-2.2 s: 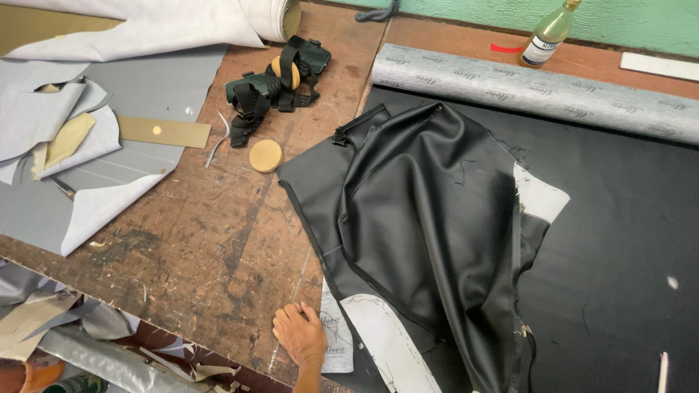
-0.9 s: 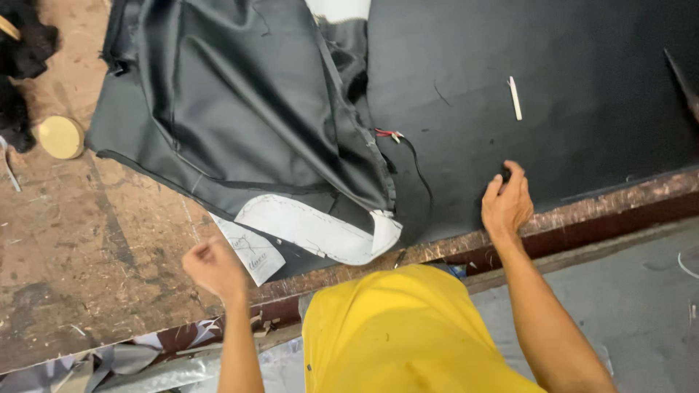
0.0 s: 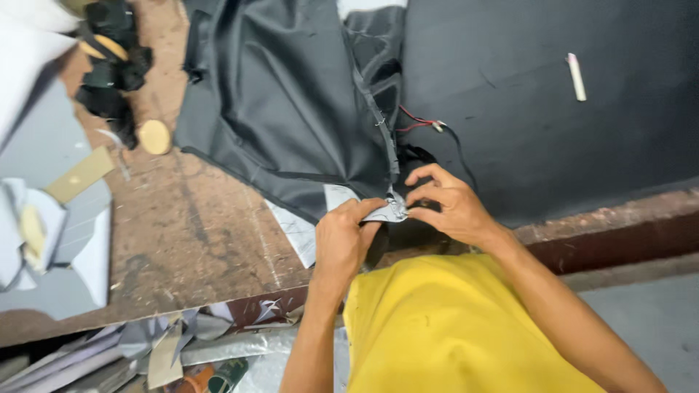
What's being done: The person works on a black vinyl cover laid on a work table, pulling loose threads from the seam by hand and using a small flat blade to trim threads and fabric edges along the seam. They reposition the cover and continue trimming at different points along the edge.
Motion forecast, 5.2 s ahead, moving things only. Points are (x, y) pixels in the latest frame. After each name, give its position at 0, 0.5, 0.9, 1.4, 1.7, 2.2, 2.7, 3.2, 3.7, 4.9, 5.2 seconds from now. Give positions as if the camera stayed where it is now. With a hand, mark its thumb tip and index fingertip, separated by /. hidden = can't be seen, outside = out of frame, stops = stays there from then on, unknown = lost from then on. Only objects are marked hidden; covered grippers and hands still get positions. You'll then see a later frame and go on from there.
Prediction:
black vinyl cover: (297, 93) (289, 95) (287, 98) (288, 103) (295, 103) (294, 105) (294, 112) (293, 115) (295, 116) (287, 104) (272, 95)
black vinyl strip with white backing: (366, 214) (369, 211) (367, 212) (382, 221) (354, 227) (353, 227) (355, 230) (355, 230) (354, 231) (351, 228) (348, 231)
small flat metal blade: hidden hidden hidden (441, 205) (433, 206) (422, 208) (431, 209) (432, 211) (430, 215) stops
left hand: (380, 221)/(383, 201) (375, 218)/(375, 201) (366, 203)/(364, 200) (392, 207)/(390, 210) (408, 209)/(402, 206) (407, 197)/(402, 196) (406, 201)/(406, 202) (409, 204)/(405, 201) (411, 207)/(406, 206) (414, 214)/(412, 203) (410, 220)/(413, 209)
right hand: (412, 215)/(411, 202) (405, 218)/(402, 196) (388, 214)/(391, 203) (414, 212)/(416, 200) (445, 178)/(437, 172) (424, 195)/(416, 185) (420, 192)/(416, 181) stops

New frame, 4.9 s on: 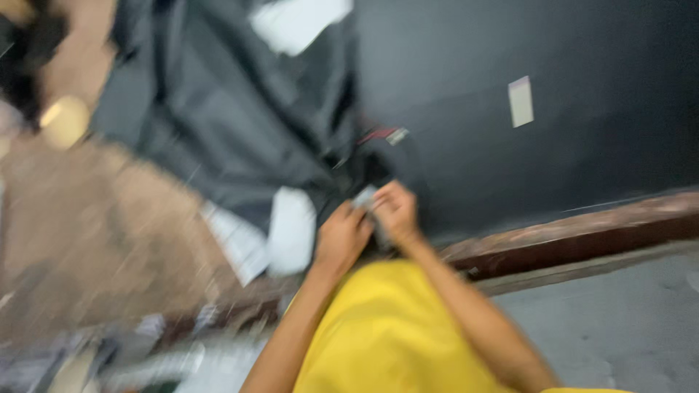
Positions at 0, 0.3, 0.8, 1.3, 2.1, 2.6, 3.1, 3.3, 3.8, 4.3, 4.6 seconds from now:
black vinyl cover: (235, 98) (217, 87) (214, 83) (226, 96) (241, 120) (241, 122) (243, 123) stops
left hand: (366, 222)/(364, 211) (362, 228)/(365, 217) (360, 213)/(357, 208) (364, 208)/(362, 203) (368, 208)/(366, 205) (367, 207)/(368, 206) (366, 212)/(367, 207) (364, 209)/(367, 204) (363, 207)/(367, 204) (363, 209)/(367, 205) (359, 204)/(362, 203)

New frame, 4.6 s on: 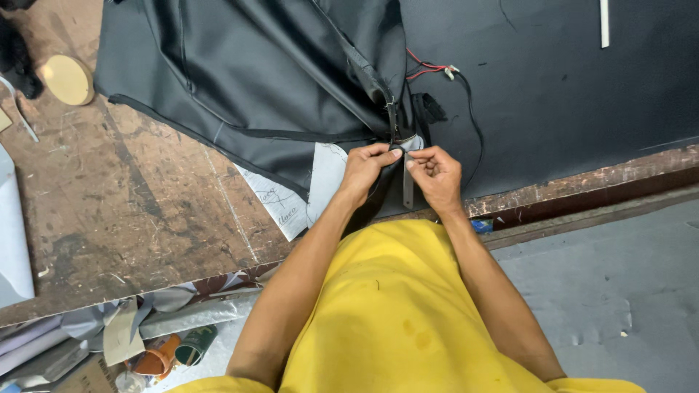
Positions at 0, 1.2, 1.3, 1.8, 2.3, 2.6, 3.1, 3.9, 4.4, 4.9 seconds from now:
black vinyl strip with white backing: (336, 188) (337, 188) (335, 188) (341, 185) (342, 183) (343, 184) (342, 185) (355, 189) (358, 189) (360, 192)
small flat metal blade: (407, 182) (452, 182) (451, 181) (452, 198) (434, 161) (429, 174) (423, 177) (424, 178) (431, 178) (431, 182)
left hand: (398, 153)/(401, 152) (394, 156)/(392, 153) (400, 165)/(394, 156) (420, 148)/(417, 139) (416, 138)/(411, 131) (406, 152)/(405, 153) (402, 153)/(400, 159) (393, 157)/(396, 159) (410, 163)/(408, 165) (399, 172)/(401, 171)
right hand: (409, 162)/(412, 155) (425, 177)/(431, 176) (423, 176)/(429, 174) (452, 174)/(447, 151) (435, 127)/(436, 122) (422, 142)/(422, 140) (416, 151)/(417, 148) (416, 154)/(415, 151) (419, 152)/(418, 148) (416, 158)/(416, 153)

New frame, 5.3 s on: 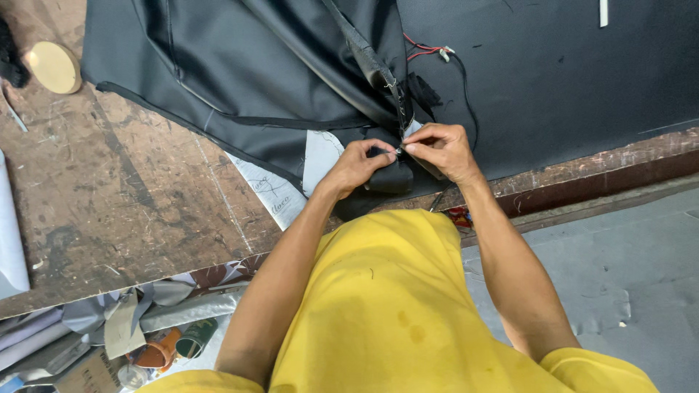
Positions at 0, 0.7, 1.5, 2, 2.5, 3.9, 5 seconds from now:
black vinyl cover: (258, 52) (257, 54) (264, 36) (242, 11) (243, 42) (247, 18) (272, 49)
black vinyl strip with white backing: (355, 180) (344, 179) (301, 171) (415, 181) outside outside outside
small flat metal blade: (427, 166) (421, 156) (451, 167) hidden hidden (528, 128) hidden
left hand: (394, 158)/(394, 157) (392, 165)/(389, 164) (272, 149)/(278, 132) (398, 154)/(416, 107) unknown
right hand: (410, 149)/(408, 141) (398, 158)/(397, 153) (436, 146)/(429, 139) (417, 200)/(409, 170) (688, 27)/outside (479, 121)/(471, 114) (468, 183)/(464, 169)

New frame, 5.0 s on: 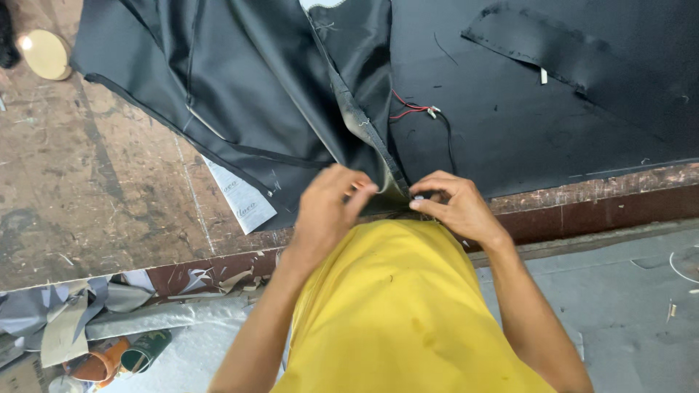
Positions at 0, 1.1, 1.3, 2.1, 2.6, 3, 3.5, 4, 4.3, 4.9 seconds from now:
small flat metal blade: hidden (446, 201) (445, 201) (439, 202) (434, 204) (437, 202) (437, 198) (442, 185) (438, 189) (440, 198)
left hand: (373, 189)/(365, 182) (385, 218)/(384, 206) (405, 203)/(393, 196) (397, 195)/(402, 184) (371, 182)/(373, 178) (386, 206)/(385, 189) (393, 202)/(391, 193) (397, 219)/(387, 212) (393, 202)/(389, 191) (388, 210)/(380, 197)
right hand: (414, 202)/(413, 190) (415, 200)/(410, 193) (415, 200)/(411, 194) (409, 199)/(404, 192) (404, 201)/(398, 196) (409, 199)/(400, 188) (406, 196)/(398, 194) (411, 177)/(408, 178) (404, 183)/(400, 184) (406, 186)/(402, 185)

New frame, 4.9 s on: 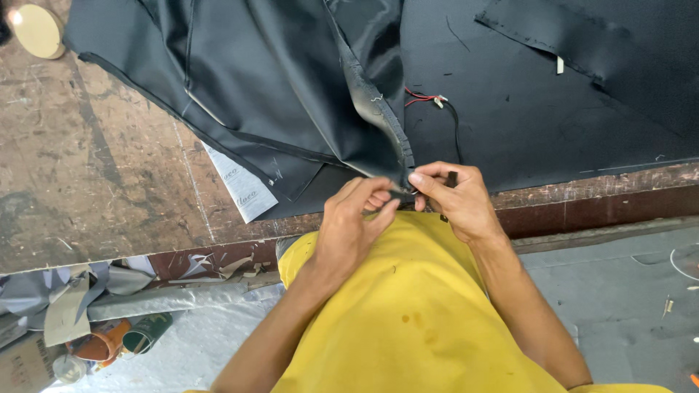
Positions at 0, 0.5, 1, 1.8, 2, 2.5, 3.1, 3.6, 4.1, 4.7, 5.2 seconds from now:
small flat metal blade: (449, 192) (445, 192) (447, 190) (441, 192) (441, 192) (440, 193) (444, 191) (440, 186) (439, 188) (442, 190) (422, 202)
left hand: (395, 204)/(388, 190) (402, 202)/(404, 186) (400, 226)/(392, 218) (400, 199)/(394, 190) (400, 198)/(397, 193) (399, 194)/(397, 183) (408, 194)/(405, 200) (404, 158)/(389, 158) (402, 158)/(388, 156) (385, 173)/(378, 168) (406, 159)/(382, 161)
right hand: (414, 178)/(410, 177) (411, 180)/(409, 178) (414, 174)/(413, 172) (417, 173)/(412, 178) (417, 174)/(412, 178) (414, 177)/(411, 183) (416, 176)/(414, 181) (410, 182)/(409, 184) (408, 185)/(410, 186) (409, 185)/(410, 182) (401, 193)/(406, 185)

